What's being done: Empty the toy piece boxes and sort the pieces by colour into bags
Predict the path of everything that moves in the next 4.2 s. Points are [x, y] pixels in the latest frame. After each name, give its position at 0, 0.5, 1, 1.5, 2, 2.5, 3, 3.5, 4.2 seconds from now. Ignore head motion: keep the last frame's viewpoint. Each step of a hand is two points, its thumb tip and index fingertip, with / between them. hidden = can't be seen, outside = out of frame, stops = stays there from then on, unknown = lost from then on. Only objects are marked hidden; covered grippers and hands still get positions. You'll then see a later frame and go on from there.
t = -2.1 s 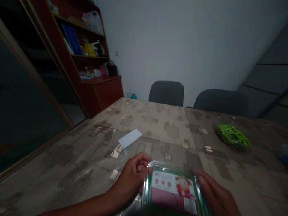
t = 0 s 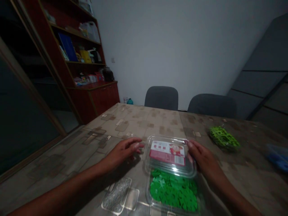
clear box of dark green snowflake pieces: [173, 190] [173, 190] [173, 190] [173, 190] [173, 190] [173, 190] [173, 191] [171, 187] [171, 195]
clear lid with red and white label: [167, 153] [137, 174] [67, 182] stops
clear lid with maroon and white peanut label: [126, 148] [125, 153] [112, 116] [153, 168] [172, 179] [173, 180] [172, 179] [170, 174] [172, 189]
left hand: [140, 144]/[143, 143] [115, 151]/[113, 147] [102, 122]/[99, 123] [132, 194]/[139, 194] [157, 208]/[160, 209] [151, 160]/[151, 157] [154, 161]/[151, 164] [152, 157]/[150, 161] [148, 172]/[145, 174]
right hand: [187, 142]/[185, 150] [151, 152]/[152, 157] [96, 177]/[112, 163] [190, 162]/[183, 157] [196, 180]/[191, 167] [193, 168]/[185, 165] [189, 164]/[180, 166] [188, 161]/[179, 163] [192, 166]/[182, 165]

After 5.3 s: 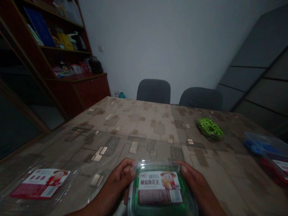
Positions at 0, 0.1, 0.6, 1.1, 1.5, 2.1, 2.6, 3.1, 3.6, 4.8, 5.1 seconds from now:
clear box of dark green snowflake pieces: [160, 196] [161, 195] [157, 187] [161, 188] [159, 189] [157, 185] [156, 186] [157, 185] [160, 189] [157, 186] [158, 186]
clear lid with maroon and white peanut label: [159, 187] [159, 185] [158, 176] [161, 177] [164, 178] [184, 150] [184, 150] [183, 151] [161, 179] [157, 177] [158, 177]
left hand: [137, 169]/[137, 172] [138, 165]/[137, 168] [136, 158]/[136, 156] [135, 161]/[137, 165] [139, 167]/[135, 167] [139, 165]/[136, 158] [140, 166]/[136, 163] [140, 163]/[137, 162] [140, 161]/[139, 157] [139, 162]/[138, 160] [140, 163]/[138, 162]
right hand: [181, 164]/[171, 164] [180, 163]/[170, 163] [179, 158]/[170, 155] [180, 159]/[172, 158] [182, 157]/[174, 158] [202, 146]/[197, 150] unknown

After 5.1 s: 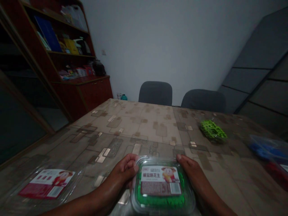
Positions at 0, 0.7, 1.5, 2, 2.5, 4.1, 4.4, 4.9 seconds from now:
clear box of dark green snowflake pieces: [161, 189] [161, 189] [161, 190] [161, 192] [166, 190] [266, 178] [254, 176] [254, 176]
clear lid with maroon and white peanut label: [161, 180] [161, 181] [161, 181] [161, 182] [166, 181] [263, 168] [257, 168] [257, 168]
clear box of lime green pieces: [213, 130] [213, 130] [213, 130] [213, 130] [213, 130] [213, 130] [213, 130] [190, 147]
left hand: [143, 165]/[140, 164] [142, 161]/[140, 166] [142, 160]/[141, 163] [143, 179]/[145, 158] [146, 197]/[143, 159] unknown

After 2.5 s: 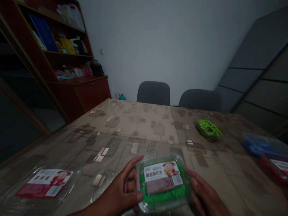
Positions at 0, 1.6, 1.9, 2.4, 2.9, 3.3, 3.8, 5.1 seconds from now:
clear box of dark green snowflake pieces: [163, 185] [255, 172] [244, 170] stops
clear lid with red and white label: [45, 184] hidden hidden hidden [89, 158] [121, 156] [150, 166] [180, 151]
clear lid with maroon and white peanut label: [163, 177] [254, 163] [248, 163] stops
clear box of lime green pieces: [209, 129] [209, 129] [209, 129] [187, 145] [153, 170] [152, 173] [158, 175] [154, 173]
right hand: [192, 175]/[183, 170] [255, 148]/[250, 148] [224, 131]/[226, 130] unknown

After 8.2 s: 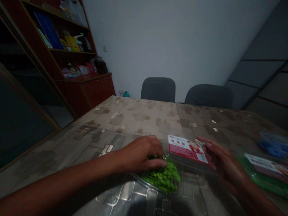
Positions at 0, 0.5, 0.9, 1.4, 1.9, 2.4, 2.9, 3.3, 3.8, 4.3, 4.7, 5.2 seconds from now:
clear lid with red and white label: [188, 149] [173, 147] [160, 142] [147, 137] [150, 139] [151, 141] [152, 142] [153, 143] stops
clear box of lime green pieces: [161, 175] [163, 180] [160, 184] stops
left hand: [166, 167]/[161, 166] [143, 142]/[155, 147] unknown
right hand: [202, 144]/[198, 139] [191, 140]/[189, 135] [189, 151]/[184, 151] [189, 180]/[186, 185] [170, 166]/[171, 172] [180, 163]/[179, 169] [177, 167]/[174, 171] [181, 176]/[178, 177] [181, 194]/[173, 194] [176, 181]/[179, 192] [179, 170]/[176, 173] [178, 169]/[177, 176]

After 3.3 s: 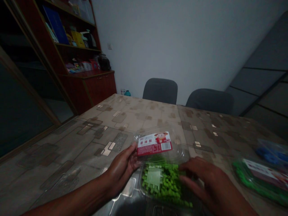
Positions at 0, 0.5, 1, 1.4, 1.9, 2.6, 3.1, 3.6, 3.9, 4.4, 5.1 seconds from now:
clear lid with red and white label: [154, 143] [155, 145] [154, 146] [152, 143] [153, 144] [157, 160] [166, 179] [166, 175] [167, 180] [167, 189] [168, 190]
clear box of lime green pieces: [164, 181] [164, 181] [164, 181] [164, 181] [164, 181] [164, 181] [168, 187] [168, 184] [169, 188] [165, 193] [169, 195]
left hand: [138, 145]/[144, 145] [139, 145]/[144, 145] [138, 144]/[145, 144] [135, 143]/[142, 145] [136, 143]/[145, 145] [138, 145]/[144, 151] [150, 167]/[146, 151] [150, 167]/[149, 152] [150, 176]/[148, 157] [147, 163]/[144, 171] [145, 169]/[143, 176]
right hand: [181, 176]/[178, 177] [181, 194]/[173, 193] [177, 181]/[179, 192] [180, 170]/[177, 173] [179, 170]/[177, 175] [194, 159]/[186, 156] [187, 163]/[180, 161] [185, 157]/[180, 161] [185, 159]/[179, 162] [185, 163]/[180, 165] [184, 163]/[183, 170]

